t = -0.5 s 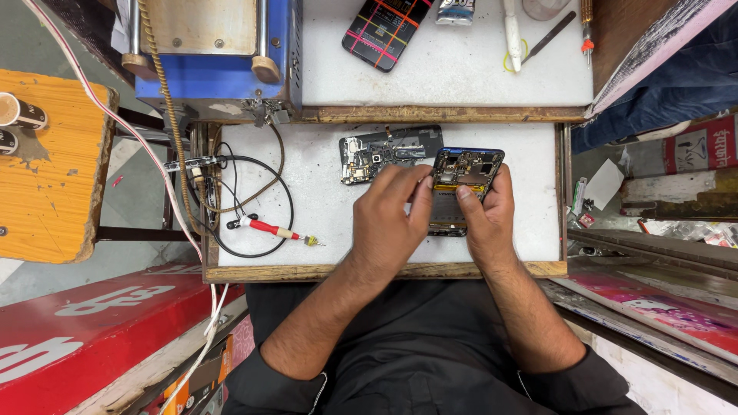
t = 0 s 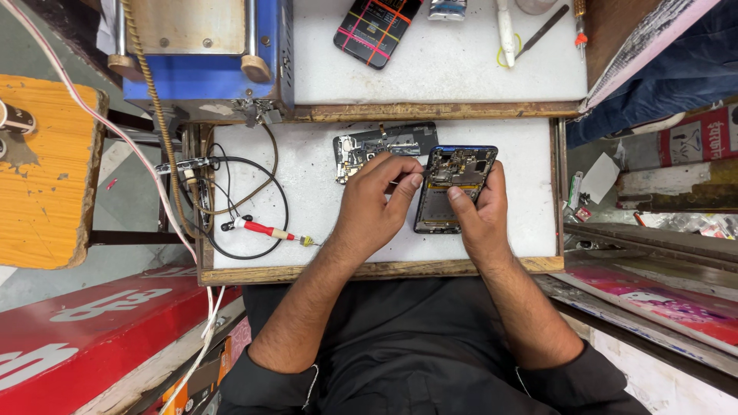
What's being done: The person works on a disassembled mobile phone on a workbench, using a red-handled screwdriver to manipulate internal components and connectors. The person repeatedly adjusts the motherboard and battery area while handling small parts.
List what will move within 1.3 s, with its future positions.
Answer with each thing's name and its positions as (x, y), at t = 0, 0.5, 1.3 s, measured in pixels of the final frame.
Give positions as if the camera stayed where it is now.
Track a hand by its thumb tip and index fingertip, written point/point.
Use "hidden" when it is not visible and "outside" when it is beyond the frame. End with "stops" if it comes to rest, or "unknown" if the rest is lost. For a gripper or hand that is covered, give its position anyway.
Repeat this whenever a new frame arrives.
small white SIM tray: hidden (416, 169) (308, 184)
left hand: (417, 176)/(418, 171) (404, 175)/(406, 167) (445, 188)/(449, 169)

